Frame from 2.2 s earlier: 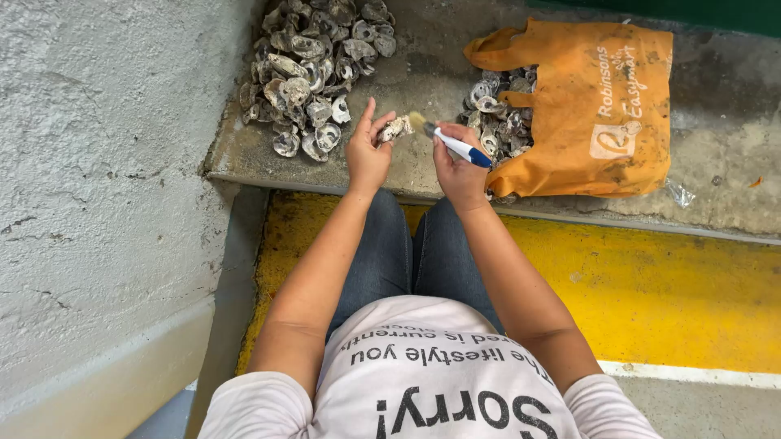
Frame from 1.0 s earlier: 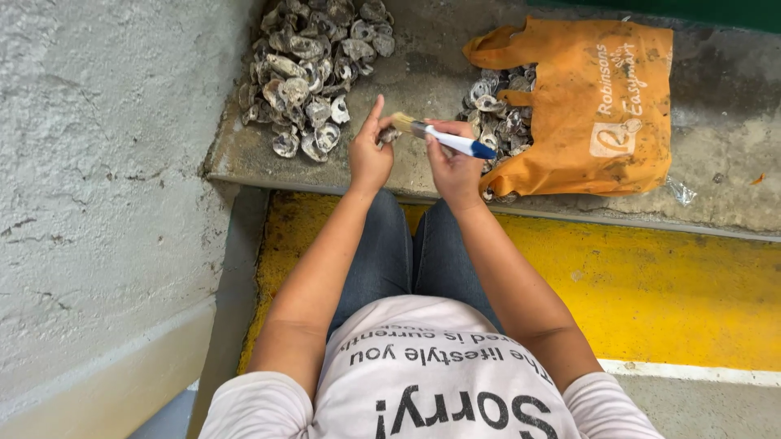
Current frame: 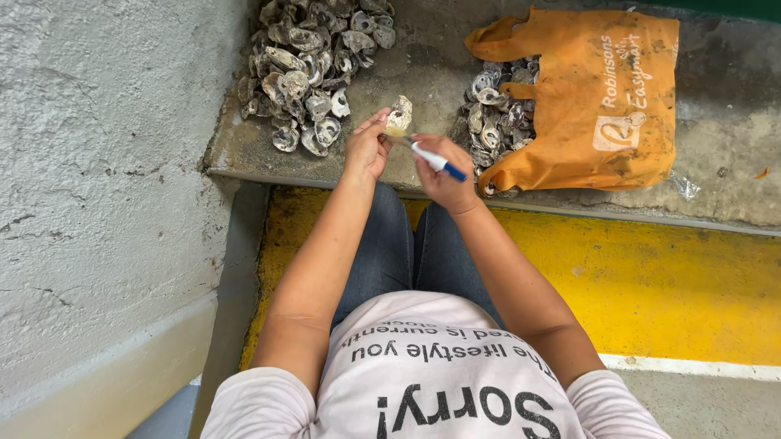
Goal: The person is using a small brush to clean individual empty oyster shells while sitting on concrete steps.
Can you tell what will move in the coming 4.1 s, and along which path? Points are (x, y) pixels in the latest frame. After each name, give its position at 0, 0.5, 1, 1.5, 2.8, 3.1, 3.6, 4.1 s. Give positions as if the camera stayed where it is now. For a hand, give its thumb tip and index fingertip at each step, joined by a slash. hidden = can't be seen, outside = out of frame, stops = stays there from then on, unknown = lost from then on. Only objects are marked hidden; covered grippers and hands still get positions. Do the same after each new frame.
small brush with white and blue handle: (426, 155) (460, 125) (454, 133) (469, 128) (454, 130) (460, 133) (452, 149) (456, 163)
oyster shell: (398, 117) (400, 121) (387, 130) (400, 124) (404, 135) (404, 136) (398, 128) hidden
left hand: (382, 117)/(387, 110) (389, 126)/(393, 114) (384, 125)/(399, 122) (387, 139)/(395, 124) (390, 136)/(399, 121) (383, 140)/(397, 127) (381, 144)/(390, 126) (342, 79)/(348, 63)
right hand: (414, 151)/(417, 148) (441, 122)/(448, 116) (437, 132)/(445, 127) (452, 125)/(461, 121) (438, 127)/(444, 121) (443, 130)/(449, 124) (439, 145)/(446, 140) (441, 161)/(447, 157)

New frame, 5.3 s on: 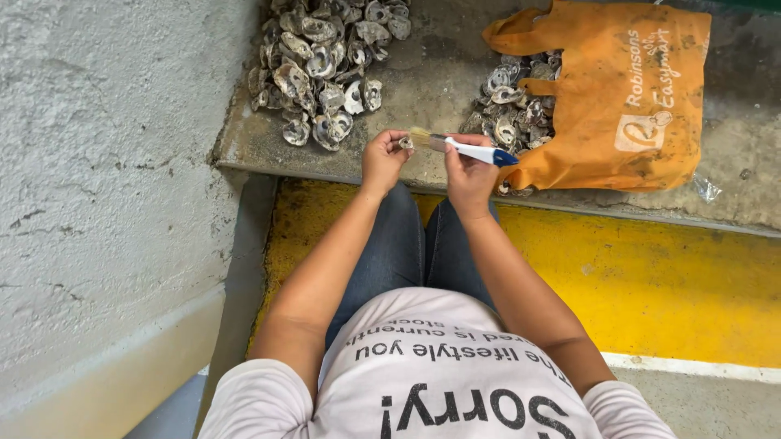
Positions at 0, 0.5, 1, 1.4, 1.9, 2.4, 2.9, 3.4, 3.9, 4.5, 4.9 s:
small brush with white and blue handle: (464, 148) (461, 153) (462, 165) (456, 165) (470, 162) (458, 160) (469, 156) (463, 160) (478, 149) (476, 143) (476, 151)
oyster shell: (404, 143) (403, 145) (401, 153) (403, 152) (407, 146) (403, 150) (400, 139) (414, 136) (404, 127) (411, 122) (404, 135)
left hand: (411, 149)/(409, 134) (406, 153)/(401, 141) (405, 161)/(400, 151) (409, 158)/(404, 147) (406, 156)/(400, 144) (409, 155)/(405, 145) (401, 147)/(395, 137) (411, 145)/(406, 135) (400, 132)/(398, 121) (399, 124)/(403, 120) (405, 136)/(409, 130)
right hand: (449, 145)/(457, 138) (450, 152)/(458, 145) (448, 164)/(458, 158) (442, 163)/(449, 157) (457, 159)/(463, 153) (443, 158)/(451, 151) (455, 151)/(463, 145) (450, 157)/(459, 150) (461, 145)/(470, 140) (461, 142)/(469, 136) (461, 148)/(470, 142)

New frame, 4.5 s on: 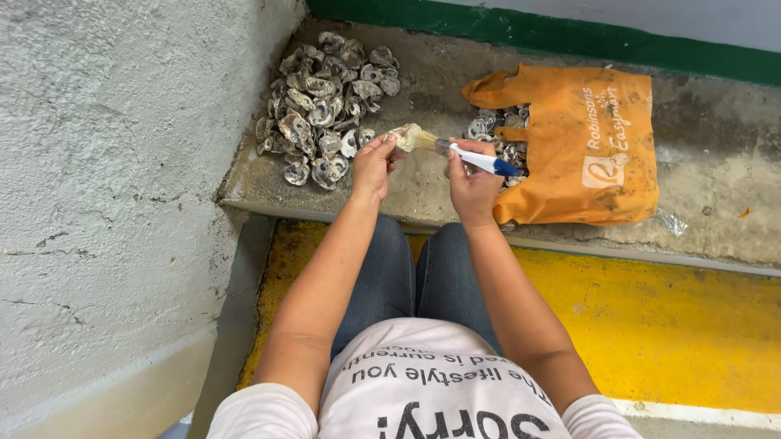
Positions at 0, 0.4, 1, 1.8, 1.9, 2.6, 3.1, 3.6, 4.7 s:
small brush with white and blue handle: (466, 154) (467, 161) (469, 161) (447, 167) (441, 161) (452, 155) (444, 156) (460, 159) (457, 155)
left hand: (393, 138)/(398, 135) (399, 150)/(403, 143) (401, 156)/(404, 148) (401, 151)/(390, 132) (399, 151)/(394, 128) (392, 141)/(390, 136) (401, 145)/(401, 125) (393, 137)/(393, 132) (398, 137)/(393, 136)
right hand: (453, 153)/(460, 147) (452, 159)/(461, 153) (451, 157)/(458, 152) (431, 164)/(441, 157) (431, 162)/(440, 156) (439, 153)/(446, 147) (431, 156)/(439, 149) (444, 155)/(455, 149) (441, 152)/(450, 145)

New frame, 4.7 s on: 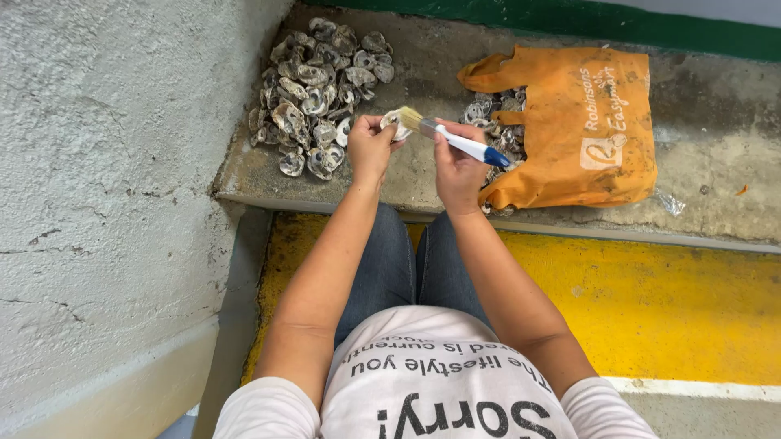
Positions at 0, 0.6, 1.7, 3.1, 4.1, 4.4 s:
small brush with white and blue handle: (455, 139) (457, 138) (437, 139) (437, 141) (450, 144) (456, 140)
left hand: (394, 123)/(389, 122) (390, 127)/(382, 123) (392, 125)/(387, 115) (390, 127)/(378, 126) (394, 128)/(376, 104) (403, 133)/(387, 95)
right hand: (439, 137)/(448, 129) (440, 135)/(448, 128) (420, 137)/(429, 129) (421, 139)/(427, 133) (433, 142)/(442, 135) (440, 137)/(448, 131)

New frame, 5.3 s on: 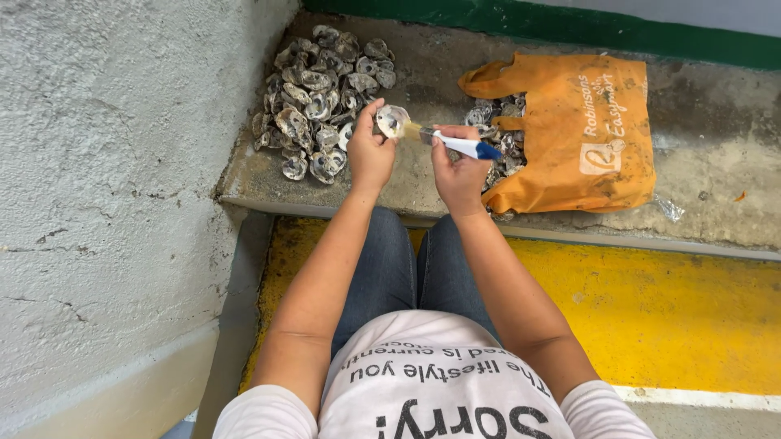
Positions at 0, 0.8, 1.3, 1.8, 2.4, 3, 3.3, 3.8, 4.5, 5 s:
small brush with white and blue handle: (451, 141) (439, 142) (457, 139) (446, 142) (449, 148) (437, 150) (438, 151) (442, 157) (441, 157) (462, 146)
oyster shell: (392, 121) (396, 126) (390, 123) (390, 123) (378, 139) (380, 130) (382, 132) (384, 136) stops
left hand: (394, 137)/(381, 99) (410, 138)/(388, 115) (402, 137)/(381, 112) (402, 138)/(380, 112) (378, 147)/(384, 114) (386, 141)/(382, 109) (389, 142)/(381, 115) (387, 141)/(382, 121) (391, 143)/(390, 127) (388, 144)/(383, 135)
right hand: (436, 138)/(443, 133) (424, 140)/(430, 134) (440, 136)/(449, 130) (431, 140)/(437, 134) (433, 147)/(439, 142) (421, 150)/(428, 142) (425, 150)/(432, 144) (424, 155)/(432, 147) (424, 156)/(434, 148) (446, 142)/(452, 138)

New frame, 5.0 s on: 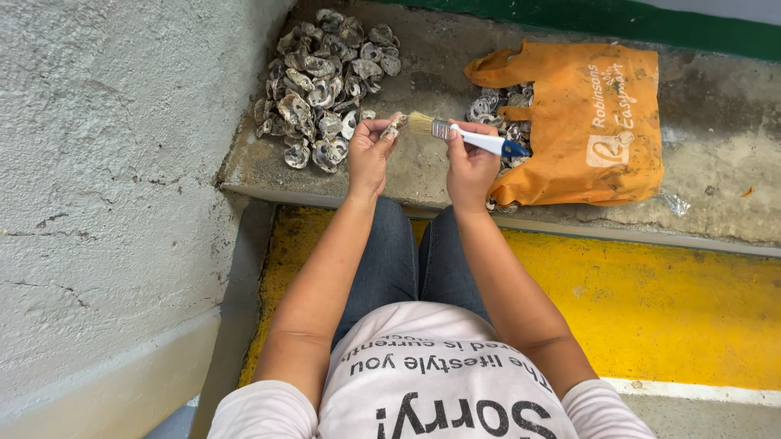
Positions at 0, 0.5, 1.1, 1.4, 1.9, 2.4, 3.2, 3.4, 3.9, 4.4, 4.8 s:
small brush with white and blue handle: (469, 135) (454, 138) (461, 138) (460, 133) (479, 129) (464, 128) (484, 132) (466, 136) (462, 130) (461, 130) (466, 140)
left hand: (392, 132)/(387, 123) (390, 133)/(387, 120) (397, 125)/(393, 113) (403, 133)/(399, 112) (399, 128)/(394, 117) (400, 123)/(392, 104) (397, 130)/(388, 115) (404, 128)/(400, 103) (401, 129)/(393, 115) (397, 132)/(387, 119) (397, 139)/(385, 127)
right hand: (452, 131)/(459, 128) (441, 135)/(448, 131) (445, 135)/(453, 130) (449, 130)/(456, 126) (466, 123)/(474, 121) (451, 124)/(458, 120) (469, 125)/(476, 121) (450, 132)/(459, 127) (452, 126)/(460, 121) (447, 124)/(453, 120) (455, 135)/(463, 128)

